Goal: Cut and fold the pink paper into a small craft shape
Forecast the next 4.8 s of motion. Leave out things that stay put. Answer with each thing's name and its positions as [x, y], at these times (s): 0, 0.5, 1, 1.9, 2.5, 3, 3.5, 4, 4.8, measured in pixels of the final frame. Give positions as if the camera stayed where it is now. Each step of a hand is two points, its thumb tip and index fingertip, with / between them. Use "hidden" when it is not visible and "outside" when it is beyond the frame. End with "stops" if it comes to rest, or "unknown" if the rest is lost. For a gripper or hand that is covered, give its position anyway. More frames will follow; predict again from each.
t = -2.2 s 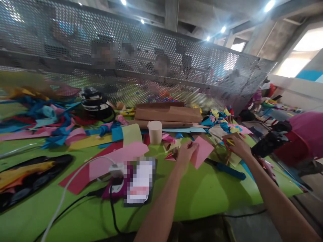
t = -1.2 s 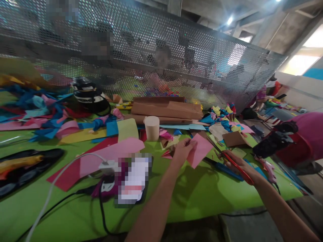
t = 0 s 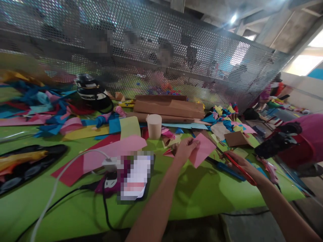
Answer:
pink paper sheet: [202, 149] [202, 150] [203, 150] [203, 151] [203, 151] [203, 153] [203, 153] [204, 155] [205, 156]
left hand: [200, 141]/[197, 145] [201, 142]/[198, 145] [200, 142]/[198, 145] [201, 142]/[198, 146] [201, 143]/[199, 146] [202, 145]/[199, 148] [202, 144]/[199, 148] [204, 147]/[202, 150] [207, 148]/[202, 151]

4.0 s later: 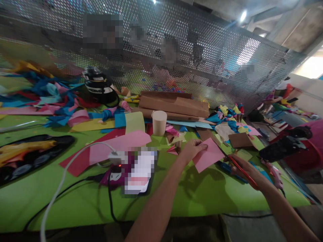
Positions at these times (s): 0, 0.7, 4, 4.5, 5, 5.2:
pink paper sheet: [209, 155] [210, 155] hidden [221, 149] [211, 140] [204, 134]
red and yellow handled scissors: [237, 165] [237, 165] hidden [236, 144] stops

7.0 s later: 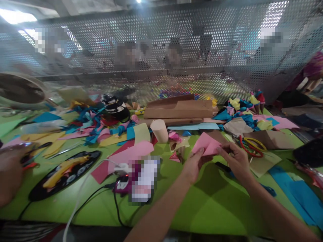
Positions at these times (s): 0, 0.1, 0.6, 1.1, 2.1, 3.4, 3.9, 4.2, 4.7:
left hand: [205, 148]/[209, 146] [206, 148]/[210, 147] [212, 154]/[211, 146] [211, 152]/[212, 151] [208, 150]/[208, 151] [205, 148]/[203, 147] [203, 147]/[199, 146] stops
right hand: [219, 149]/[220, 151] [219, 149]/[220, 151] [218, 149]/[221, 152] [218, 149]/[220, 152] [217, 149]/[221, 148] [217, 149]/[220, 154] [218, 148]/[220, 154] [214, 152]/[217, 156] [213, 151]/[216, 158]

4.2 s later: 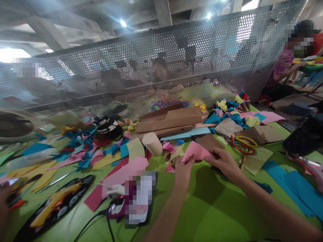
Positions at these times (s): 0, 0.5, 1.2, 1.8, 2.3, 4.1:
pink paper sheet: [196, 152] [195, 152] [192, 151] [199, 154] [203, 150] [189, 153]
red and yellow handled scissors: [242, 144] [242, 144] [242, 144] [242, 144] [242, 144] [242, 135]
left hand: [195, 155]/[192, 154] [196, 155]/[192, 154] [192, 152]/[192, 154] [200, 158]/[198, 158] [184, 149]/[187, 151] [184, 150]/[186, 154]
right hand: [205, 157]/[210, 160] [205, 157]/[209, 162] [205, 156]/[210, 161] [203, 161]/[206, 159] [204, 160]/[203, 152] [241, 139]/[243, 128]

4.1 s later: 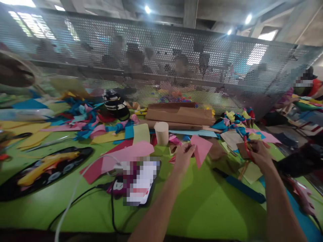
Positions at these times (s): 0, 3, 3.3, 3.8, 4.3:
red and yellow handled scissors: [247, 146] hidden hidden [219, 164] [219, 164]

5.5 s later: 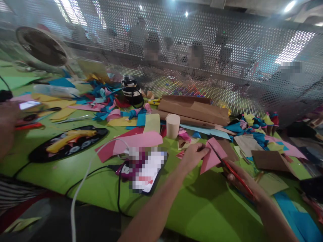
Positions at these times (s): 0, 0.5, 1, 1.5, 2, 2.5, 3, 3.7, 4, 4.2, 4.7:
pink paper sheet: [212, 155] [212, 155] [212, 156] [209, 157] [213, 156] [220, 162] [227, 159] [225, 157] [225, 156] [227, 159] [220, 161]
red and yellow handled scissors: [232, 171] [231, 171] [232, 171] [245, 163] [255, 159] [261, 165] stops
left hand: [210, 149]/[208, 154] [211, 149]/[209, 153] [212, 150]/[208, 154] [211, 147]/[207, 152] [212, 150]/[209, 150] [221, 159]/[217, 158] [217, 154]/[215, 156] [226, 167]/[223, 151] unknown
right hand: [228, 175]/[217, 161] [226, 175]/[217, 163] [224, 174]/[217, 167] [238, 159]/[235, 152] [257, 156]/[254, 153] [224, 163]/[228, 172] [231, 160]/[235, 168] [229, 161]/[235, 170] [234, 158]/[230, 166] [232, 160]/[229, 165] [230, 164]/[233, 170]

